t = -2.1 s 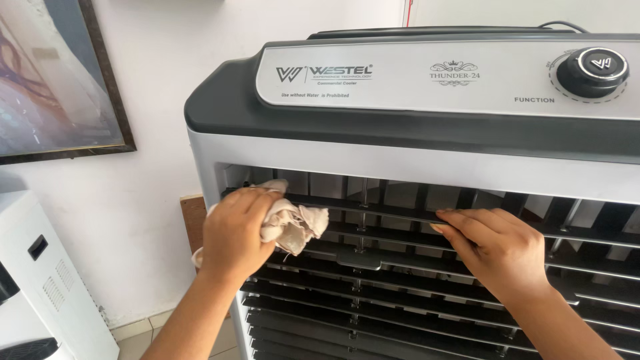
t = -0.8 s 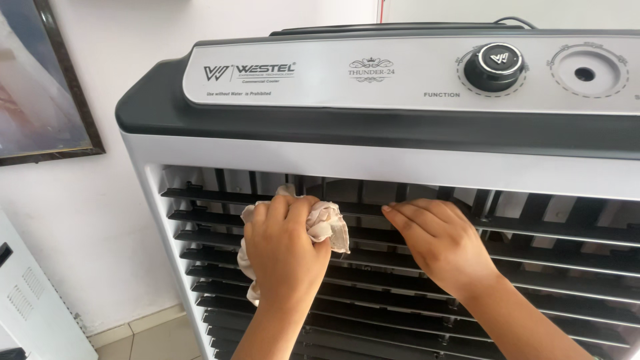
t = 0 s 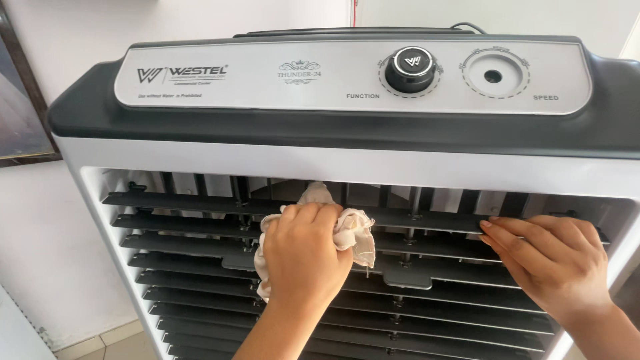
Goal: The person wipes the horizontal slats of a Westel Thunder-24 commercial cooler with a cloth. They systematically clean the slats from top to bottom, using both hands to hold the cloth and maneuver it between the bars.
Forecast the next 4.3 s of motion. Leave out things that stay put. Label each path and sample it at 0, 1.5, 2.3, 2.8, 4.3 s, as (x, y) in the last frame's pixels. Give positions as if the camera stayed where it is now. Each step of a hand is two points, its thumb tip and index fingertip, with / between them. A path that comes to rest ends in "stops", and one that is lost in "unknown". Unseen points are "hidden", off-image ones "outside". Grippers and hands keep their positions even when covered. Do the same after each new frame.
beige cleaning cloth: (320, 235) (483, 252) (520, 260) (486, 258) (438, 253)
left hand: (346, 229)/(340, 217) (544, 273)/(534, 255) (566, 277)/(559, 261) (516, 281)/(520, 238) (474, 275)/(481, 245)
right hand: (488, 238)/(490, 226) (537, 244)/(536, 229) (548, 250)/(638, 187) outside (508, 251)/(507, 234)

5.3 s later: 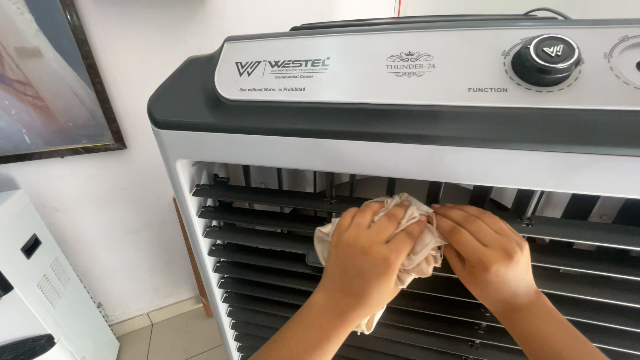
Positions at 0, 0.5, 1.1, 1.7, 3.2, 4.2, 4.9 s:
beige cleaning cloth: (385, 245) (291, 225) (287, 227) (284, 234) (454, 236) (323, 202) (267, 210)
left hand: (420, 255)/(413, 226) (302, 237)/(301, 208) (302, 242)/(300, 206) (304, 238)/(301, 206) (447, 271)/(382, 215) (363, 218)/(360, 197) (307, 224)/(303, 194)
right hand: (440, 233)/(436, 215) (434, 222)/(438, 212) (434, 221)/(438, 214) (428, 229)/(426, 217) (495, 244)/(462, 211) (385, 263)/(385, 253) (396, 243)/(399, 231)

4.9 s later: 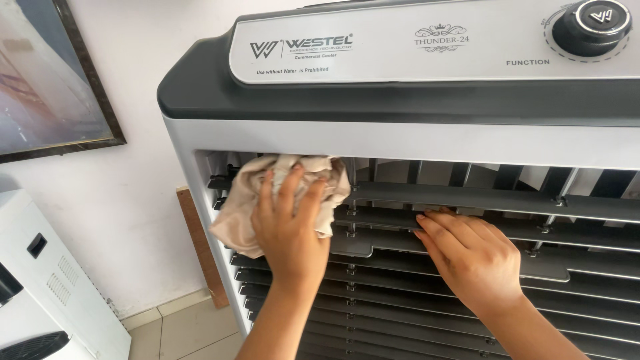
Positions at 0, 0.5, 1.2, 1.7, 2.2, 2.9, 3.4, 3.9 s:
beige cleaning cloth: (282, 202) (248, 203) (316, 226) (221, 231) (277, 234) (318, 248) (484, 257) (362, 256)
left hand: (323, 215)/(319, 184) (280, 229)/(275, 196) (365, 248)/(366, 229) (265, 235)/(261, 207) (324, 254)/(325, 227) (363, 260)/(357, 227) (535, 279)/(542, 247) (397, 278)/(407, 243)
right hand: (420, 230)/(423, 218) (420, 228)/(422, 220) (421, 231)/(425, 223) (421, 228)/(424, 222) (420, 229)/(421, 223) (451, 251)/(434, 231) (555, 250)/(553, 240) (564, 248)/(583, 230)

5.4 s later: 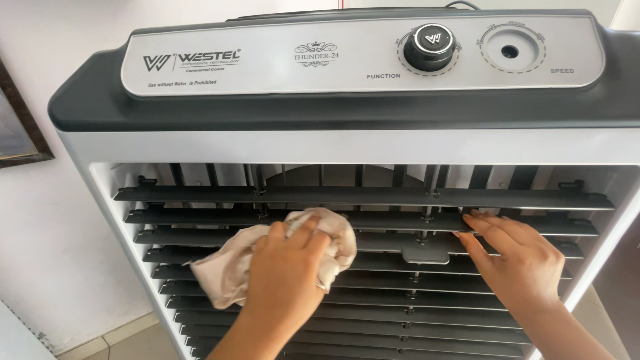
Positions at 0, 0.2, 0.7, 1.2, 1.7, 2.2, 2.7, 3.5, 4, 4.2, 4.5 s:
beige cleaning cloth: (278, 254) (341, 250) (452, 255) (467, 255) (498, 257) (481, 243) (333, 243) (272, 241) (179, 244) (208, 243) (166, 237)
left hand: (325, 270)/(326, 240) (373, 278)/(382, 250) (517, 273)/(516, 258) (517, 294)/(521, 265) (563, 278)/(550, 259) (523, 284)/(548, 249) (365, 275)/(396, 228) (306, 278)/(325, 227) (207, 241)/(205, 211) (240, 245)/(237, 215) (198, 236)/(199, 206)
right hand: (463, 231)/(472, 217) (472, 244)/(469, 227) (599, 228)/outside (588, 229)/outside (628, 260)/outside (563, 259)/(609, 215) (440, 264)/(436, 235) (358, 232)/(351, 214) (341, 229)/(348, 216) (339, 228)/(348, 214) (340, 223)/(351, 216)

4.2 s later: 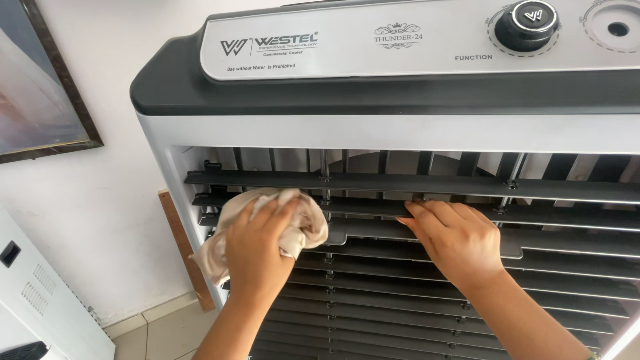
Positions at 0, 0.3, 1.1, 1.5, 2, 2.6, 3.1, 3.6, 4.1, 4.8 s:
beige cleaning cloth: (265, 230) (225, 222) (201, 224) (275, 226) (227, 226) (217, 222) (320, 235) (224, 229) (309, 251) (412, 253)
left hand: (296, 233)/(295, 202) (253, 222)/(256, 192) (235, 218)/(234, 192) (301, 236)/(311, 205) (251, 218)/(247, 188) (249, 229)/(248, 196) (363, 253)/(369, 230) (251, 241)/(245, 217) (367, 246)/(366, 216) (453, 274)/(446, 231)
right hand: (402, 218)/(412, 204) (402, 213)/(414, 206) (412, 218)/(412, 205) (413, 221)/(409, 202) (399, 255)/(383, 235) (393, 238)/(394, 225) (393, 229)/(399, 234) (395, 229)/(394, 228) (406, 252)/(391, 226) (492, 259)/(496, 245)

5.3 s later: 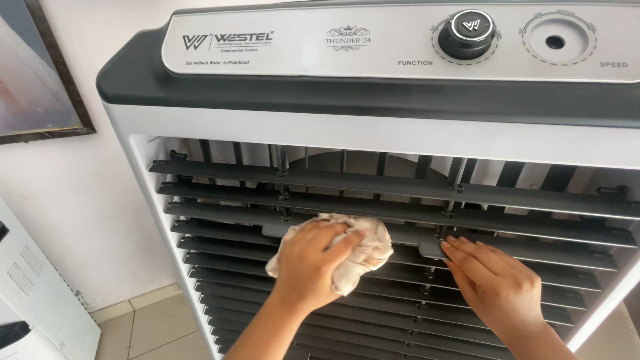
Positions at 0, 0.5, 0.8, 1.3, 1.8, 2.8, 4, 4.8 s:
beige cleaning cloth: (335, 250) (407, 261) (353, 251) (370, 254) (297, 250) (359, 263) (488, 275) (594, 226)
left hand: (360, 270)/(359, 236) (442, 291)/(446, 242) (376, 280)/(384, 239) (400, 272)/(401, 228) (329, 266)/(332, 223) (398, 271)/(390, 234) (518, 295)/(531, 260) outside
right hand: (449, 256)/(446, 243) (464, 260)/(464, 259) (450, 255)/(448, 243) (449, 254)/(448, 243) (450, 252)/(449, 241) (452, 254)/(448, 240) (614, 258)/outside outside

